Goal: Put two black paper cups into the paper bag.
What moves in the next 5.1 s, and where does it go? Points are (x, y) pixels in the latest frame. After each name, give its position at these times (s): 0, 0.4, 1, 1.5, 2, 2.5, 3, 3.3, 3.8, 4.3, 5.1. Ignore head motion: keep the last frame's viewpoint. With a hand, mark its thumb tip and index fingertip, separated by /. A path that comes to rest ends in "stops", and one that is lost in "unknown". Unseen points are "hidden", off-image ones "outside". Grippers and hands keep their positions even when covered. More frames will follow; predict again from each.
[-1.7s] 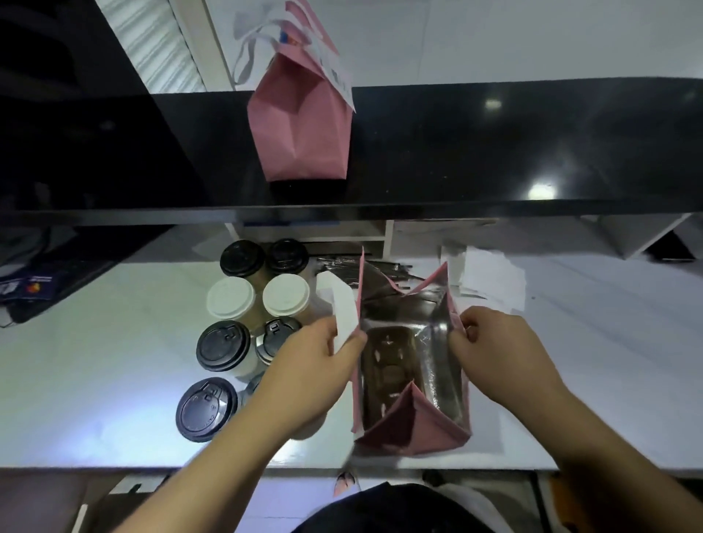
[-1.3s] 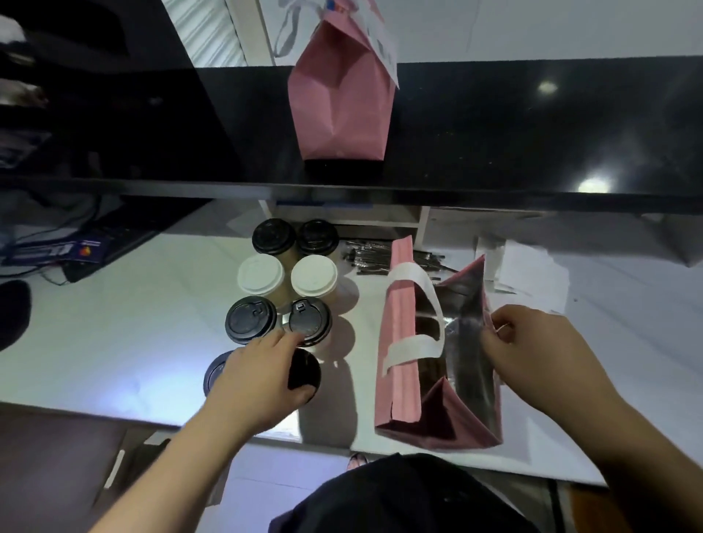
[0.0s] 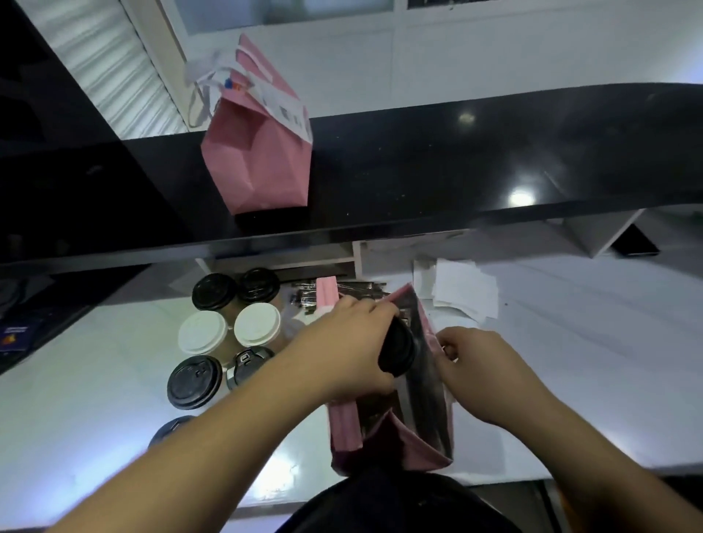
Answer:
pink insulated bag with white handles: (390, 390) (387, 387) (379, 390) (387, 389) (379, 377) (372, 379) (380, 384) (391, 392) (386, 384) (379, 376) (403, 373)
white paper cup with black lid: (395, 346) (383, 352) (392, 358) (380, 353) stops
white paper cup with black lid: (170, 432) (170, 432) (170, 432) (170, 432) (195, 446) (190, 443) (299, 319) (391, 342) (399, 404) (399, 419) hidden
left hand: (403, 378)/(398, 310) (376, 370)/(376, 327) (372, 371)/(388, 326) (400, 326)/(417, 319) (215, 429)/(186, 391) (204, 461)/(177, 412) (314, 376)/(302, 254) (403, 375)/(411, 293) (368, 397)/(406, 363) (373, 412)/(406, 381) (425, 335)/(428, 321)
right hand: (432, 337)/(445, 367) (437, 341)/(454, 368) (431, 347)/(445, 373) (426, 342)/(440, 366) (419, 339)/(433, 366) (412, 339)/(423, 363) (414, 344)/(424, 367) (427, 339)/(445, 375) (440, 344)/(453, 372) (441, 346)/(455, 375) (460, 323)/(466, 349)

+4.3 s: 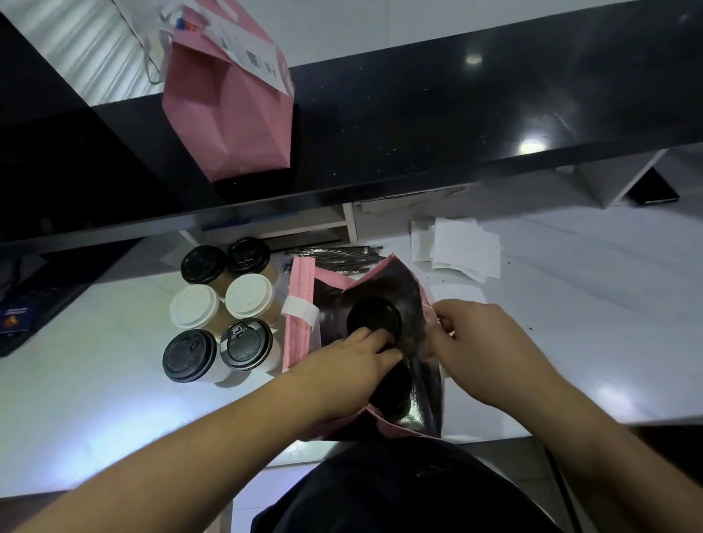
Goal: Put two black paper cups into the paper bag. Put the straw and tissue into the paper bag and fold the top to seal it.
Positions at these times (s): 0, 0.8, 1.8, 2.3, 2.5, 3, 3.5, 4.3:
pink insulated bag with white handles: (368, 346) (394, 341) (418, 311) (418, 309) (420, 309) (417, 304) (416, 305) (417, 321)
white paper cup with black lid: (392, 387) hidden (398, 319) stops
wrapped black straw: hidden hidden hidden hidden hidden (345, 265) (332, 241) (391, 286)
left hand: (367, 380)/(400, 348) (413, 303)/(417, 288) (327, 289)/(340, 276) (324, 283)/(333, 277) (329, 279)/(340, 272) (323, 275)/(332, 275) (323, 254)/(325, 265) (409, 275)/(413, 301)
right hand: (432, 313)/(448, 342) (454, 287)/(460, 314) (466, 274)/(467, 293) (462, 271)/(464, 291) (464, 270)/(466, 292) (458, 270)/(455, 286) (459, 276)/(460, 292) (468, 281)/(476, 302)

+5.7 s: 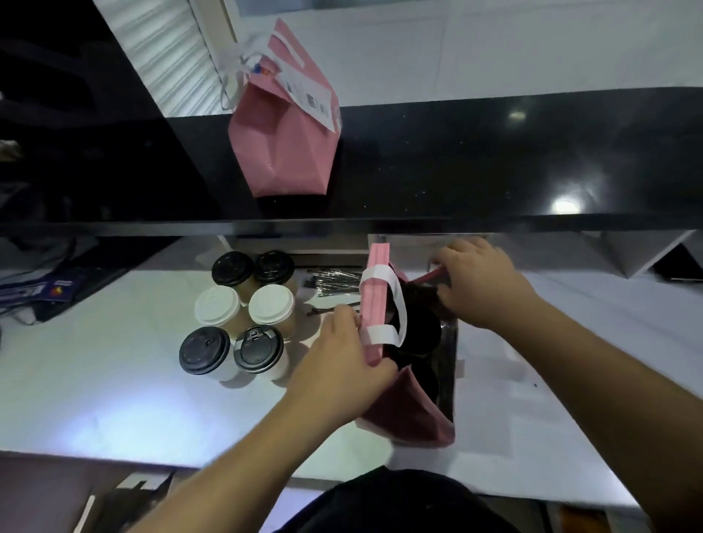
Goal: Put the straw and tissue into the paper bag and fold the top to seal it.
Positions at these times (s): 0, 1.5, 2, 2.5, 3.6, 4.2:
pink insulated bag with white handles: (406, 352) (405, 344) (404, 329) (403, 332) (404, 343) (397, 351)
white tissue: (469, 268) (469, 268) (474, 268) (478, 269) (535, 221) (404, 313)
left hand: (394, 360)/(364, 332) (362, 286)/(368, 294) (372, 286)/(378, 293) (371, 291)/(376, 296) (359, 272)/(370, 277) (372, 260)/(372, 270)
right hand: (440, 280)/(434, 267) (467, 300)/(468, 287) unknown

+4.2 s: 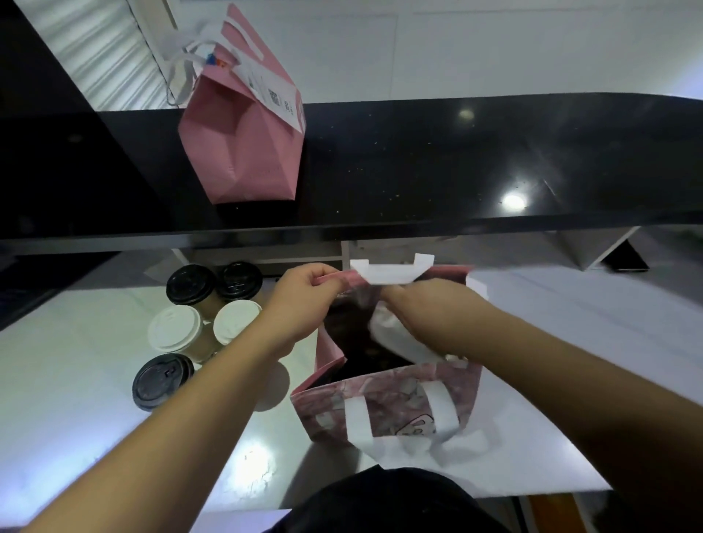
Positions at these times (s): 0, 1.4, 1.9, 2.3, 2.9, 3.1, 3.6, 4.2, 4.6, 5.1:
pink insulated bag with white handles: (387, 368) (398, 377) (394, 377) (393, 377) (395, 383) (396, 384) (397, 385) (401, 389) stops
white tissue: (398, 333) (411, 352) (411, 352) hidden hidden hidden hidden hidden hidden hidden
left hand: (355, 272)/(353, 282) (318, 375)/(319, 354) (329, 382)/(344, 355) (320, 370)/(321, 315) (325, 353)/(332, 334) (330, 363)/(342, 349) (339, 352)/(355, 339) (412, 330)/(413, 324) (399, 331)/(399, 323) (327, 342)/(341, 330)
right hand: (395, 313)/(385, 295) (472, 396)/(460, 352) (458, 371)/(440, 352) (454, 355)/(470, 290) (458, 357)/(458, 337) (457, 354)/(457, 344) (450, 347)/(441, 336) (425, 340)/(422, 339) (470, 342)/(463, 341) (480, 342)/(470, 343)

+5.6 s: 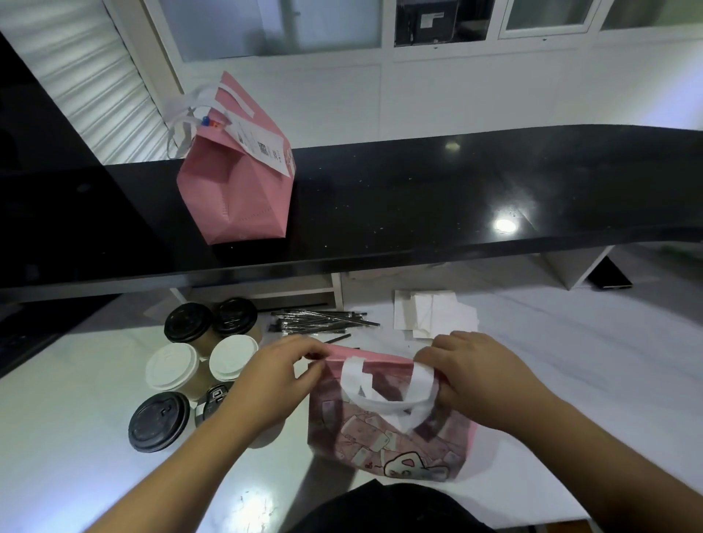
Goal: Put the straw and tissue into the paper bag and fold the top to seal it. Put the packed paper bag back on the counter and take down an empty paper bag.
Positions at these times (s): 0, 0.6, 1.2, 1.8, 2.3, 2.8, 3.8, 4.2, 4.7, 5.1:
pink insulated bag with white handles: (390, 415) (432, 282) (343, 175) (332, 172) (331, 165) stops
left hand: (322, 363)/(333, 353) (308, 264)/(307, 250) (316, 194)/(300, 168) (308, 203)/(291, 172) (363, 259)/(340, 218) (446, 350)/(438, 303) unknown
right hand: (425, 377)/(410, 360) (487, 178)/(492, 203) (350, 90)/(351, 92) (316, 91)/(334, 98) (383, 228)/(395, 205) (496, 352)/(520, 323) unknown

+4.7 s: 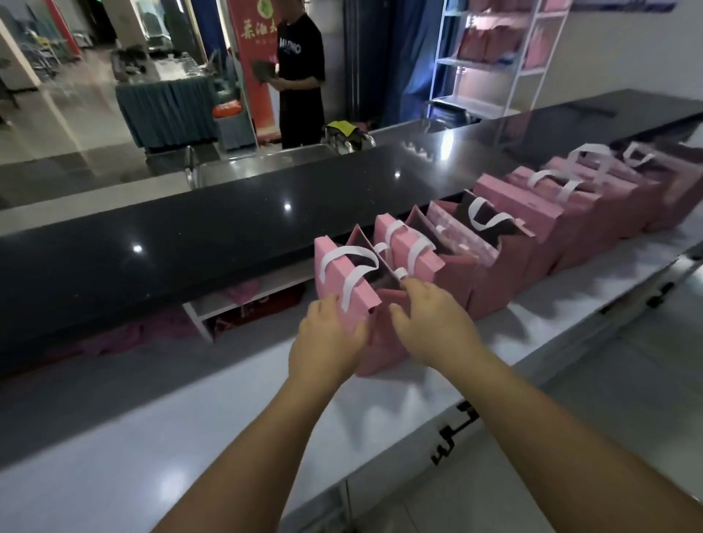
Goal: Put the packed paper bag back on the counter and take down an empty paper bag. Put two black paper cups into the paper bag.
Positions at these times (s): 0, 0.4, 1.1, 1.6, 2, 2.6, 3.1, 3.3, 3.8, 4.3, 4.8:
pink insulated bag with white handles: (362, 302) (364, 302) (352, 314) (298, 354) outside outside hidden hidden hidden hidden hidden
left hand: (364, 315)/(339, 296) (379, 275)/(340, 263) (324, 275)/(328, 279) (253, 327)/(267, 344) outside unknown
right hand: (396, 306)/(402, 293) (384, 266)/(391, 262) (382, 265)/(376, 265) (322, 286)/(320, 292) (149, 460)/(155, 469) unknown

